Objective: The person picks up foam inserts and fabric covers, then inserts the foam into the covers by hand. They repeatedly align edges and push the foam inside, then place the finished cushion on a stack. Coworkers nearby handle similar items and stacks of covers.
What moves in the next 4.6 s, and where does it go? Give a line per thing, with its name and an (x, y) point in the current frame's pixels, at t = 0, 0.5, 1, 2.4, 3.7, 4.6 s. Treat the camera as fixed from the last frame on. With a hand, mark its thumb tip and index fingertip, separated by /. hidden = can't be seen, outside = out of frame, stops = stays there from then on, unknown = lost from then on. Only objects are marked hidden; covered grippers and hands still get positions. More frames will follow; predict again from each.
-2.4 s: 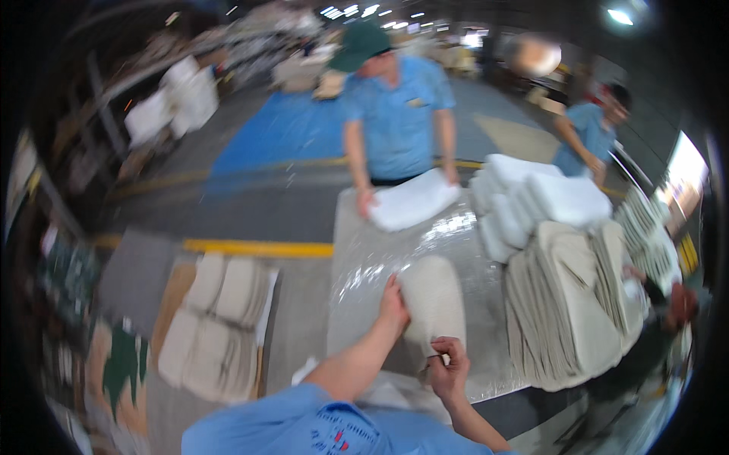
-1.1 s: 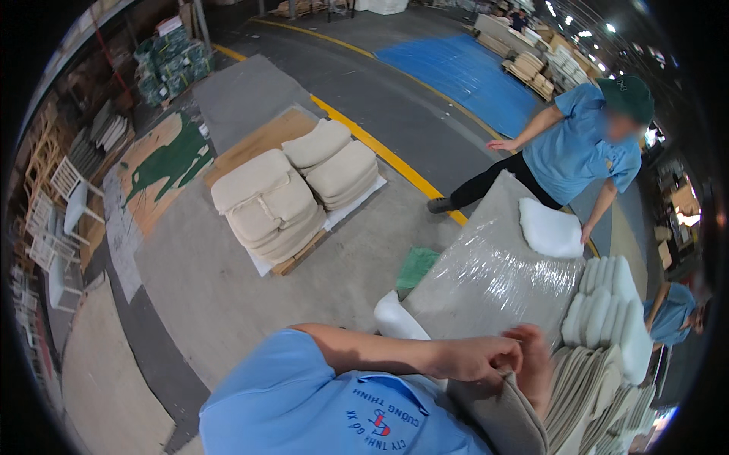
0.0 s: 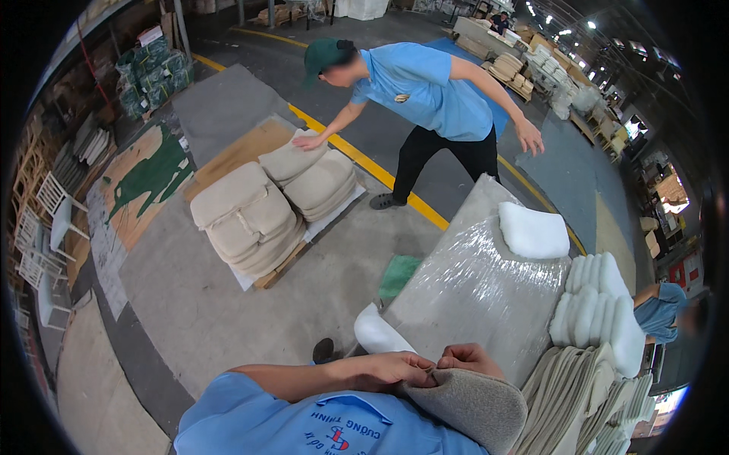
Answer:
beige fabric cushion cover: (473, 407) (468, 408) (464, 409) (458, 397) (435, 377) (416, 348)
white foam insert: (383, 337) (383, 337) (383, 337) (383, 337) (383, 337) (385, 317)
left hand: (431, 385)/(444, 387) (416, 393)/(437, 392) (420, 378)/(439, 375) (413, 365)/(425, 368) (376, 342)/(393, 347) (364, 313)/(365, 322)
right hand: (439, 361)/(440, 373) (436, 357)/(441, 371) (430, 377)/(438, 381) (414, 358)/(422, 358) (390, 337)/(394, 340) (383, 308)/(377, 305)

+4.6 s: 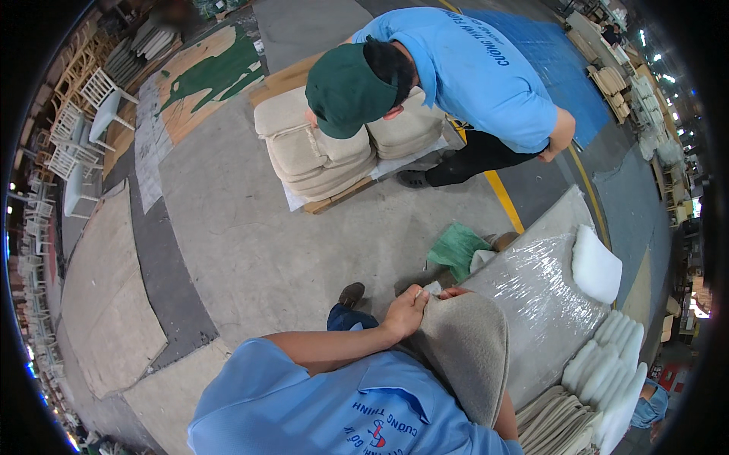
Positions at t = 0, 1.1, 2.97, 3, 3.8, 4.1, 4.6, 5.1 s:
beige fabric cushion cover: (465, 350) (466, 345) (448, 365) (451, 364) (435, 374) (437, 414) (440, 425) (445, 429)
white foam insert: (433, 290) (428, 292) hidden hidden (441, 378) stops
left hand: (426, 291)/(421, 299) (423, 312)/(442, 292) (420, 321)/(436, 314) (420, 321)/(435, 315) (434, 277)/(443, 286) (492, 415)/(493, 438) (460, 439)/(455, 440) (467, 450)/(468, 448)
right hand: (454, 300)/(447, 293) (449, 293)/(441, 285) (470, 426)/(469, 413) (469, 425)/(468, 413) (457, 453)/(460, 441) (445, 449)/(448, 439) (440, 450)/(444, 441) (429, 439)/(440, 434)

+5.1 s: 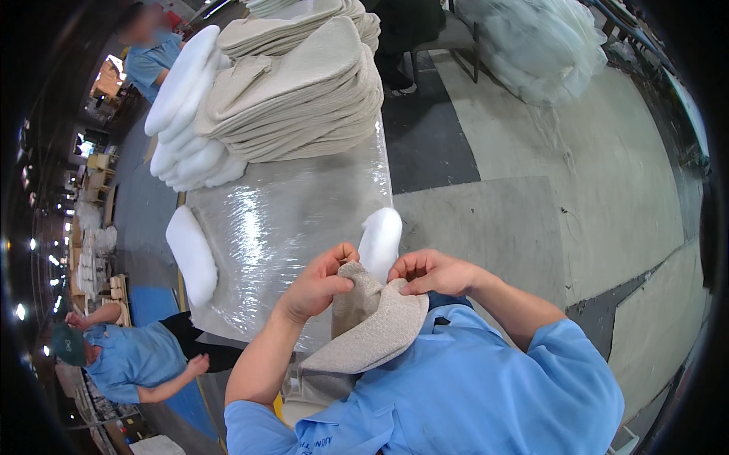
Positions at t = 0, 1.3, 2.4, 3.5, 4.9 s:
beige fabric cushion cover: (374, 328) (363, 332) (350, 328) (369, 275) (351, 264)
left hand: (357, 276)/(358, 267) (400, 298)/(397, 299) (394, 292)/(389, 291) (390, 225)/(397, 211) (370, 215)/(368, 219)
right hand: (401, 291)/(387, 285) (403, 302)/(395, 297) (404, 289)/(403, 295) (399, 235)/(402, 237) (379, 227)/(386, 233)

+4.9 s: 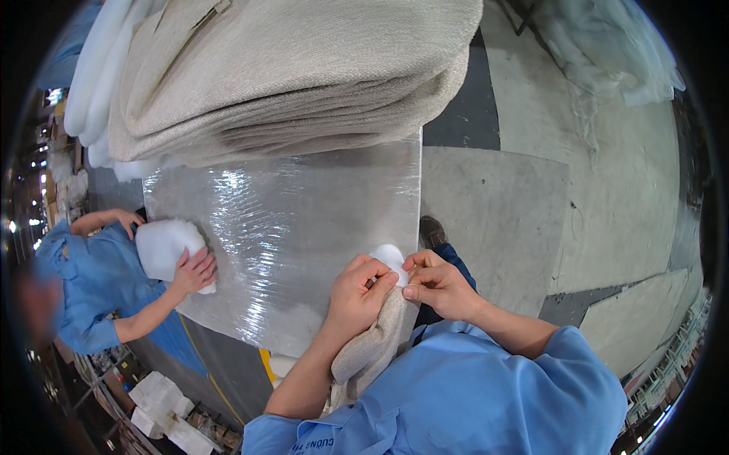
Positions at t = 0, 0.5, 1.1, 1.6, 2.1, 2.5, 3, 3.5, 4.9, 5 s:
beige fabric cushion cover: (368, 347) (369, 330) (402, 337) (407, 332) (396, 334) (390, 335) (375, 344) (348, 333) (373, 341) (366, 342)
white foam insert: (390, 262) (400, 258) (411, 257) (371, 335) (382, 278) (364, 308) (345, 338) (300, 236) (361, 252) (358, 258)
left hand: (394, 278)/(390, 278) (390, 255)/(390, 259) (371, 310)/(374, 307) (370, 287)/(367, 285) (363, 327)/(364, 329) (346, 354)/(348, 352) (372, 358)/(364, 346) (311, 341)/(302, 330) (338, 292)/(344, 294) (331, 296)/(336, 294)
right hand: (404, 294)/(409, 295) (401, 269)/(404, 276) (430, 266)/(423, 266) (385, 291)/(392, 277) (380, 282)/(387, 269) (378, 281)/(387, 263) (352, 339)/(350, 323) (350, 326)/(338, 312) (384, 288)/(378, 284) (379, 296)/(375, 293)

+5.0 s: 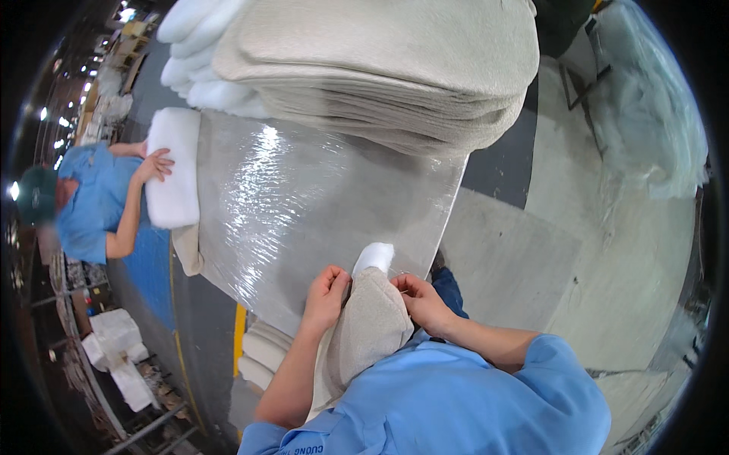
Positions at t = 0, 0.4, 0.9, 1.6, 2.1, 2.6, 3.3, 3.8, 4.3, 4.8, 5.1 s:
beige fabric cushion cover: (364, 328) (355, 331) (379, 372) (387, 360) (389, 363) (381, 358) (384, 356) (378, 349) (369, 344) (374, 336) (353, 333)
white foam insert: (374, 259) (376, 262) (404, 317) (429, 316) (435, 321) (427, 320) (429, 324) (431, 313) (371, 326) (320, 335) (338, 332)
left hand: (348, 275)/(352, 276) (350, 279)/(352, 281) (385, 324)/(383, 327) (418, 318)/(414, 317) (434, 325)/(430, 323) (414, 323)/(406, 327) (434, 318)/(426, 319) (419, 313)/(410, 315) (325, 320)/(329, 318) (290, 362)/(305, 349) (284, 365)/(294, 349)
right hand: (391, 289)/(387, 286) (380, 298)/(379, 295) (400, 351)/(400, 341) (433, 325)/(422, 326) (422, 326)/(412, 327) (421, 342)/(409, 344) (406, 334)/(406, 322) (408, 333)/(415, 319) (435, 333)/(440, 319) (455, 297)/(456, 283) (461, 290)/(462, 277)

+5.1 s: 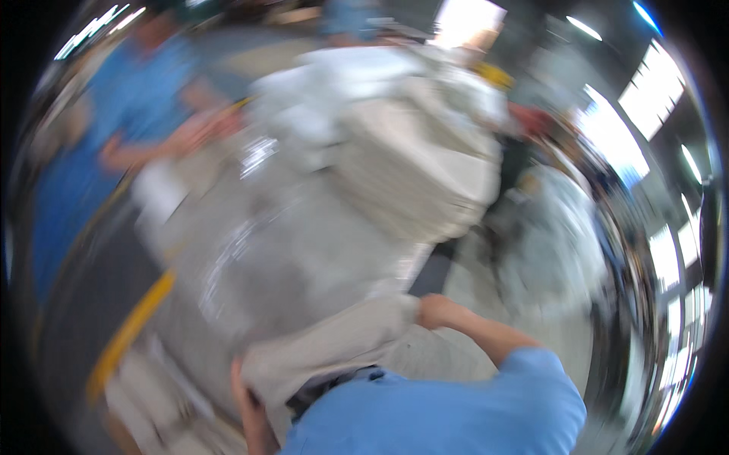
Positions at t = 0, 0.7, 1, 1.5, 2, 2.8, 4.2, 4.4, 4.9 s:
beige fabric cushion cover: (328, 344) (356, 328) (334, 324) (306, 340) (302, 366) (306, 384) (318, 357) (309, 357) (302, 356)
white foam insert: (301, 351) (403, 316) (346, 340) (255, 370) (257, 385) (257, 378) hidden hidden hidden
left hand: (238, 364)/(252, 353) (355, 225)/(369, 222) (228, 343)/(253, 337) (270, 376)/(270, 368) (286, 379)/(284, 372) (260, 386)/(259, 377) (270, 369)/(274, 373) (264, 368)/(268, 369) (263, 368)/(270, 367)
right hand: (420, 320)/(418, 315) (266, 342)/(256, 327) (273, 371)/(255, 352) (286, 319)/(279, 324) (299, 359)/(303, 360) (273, 370)/(273, 363) (272, 362)/(279, 356) (255, 363)/(258, 356) (254, 374)/(260, 369)

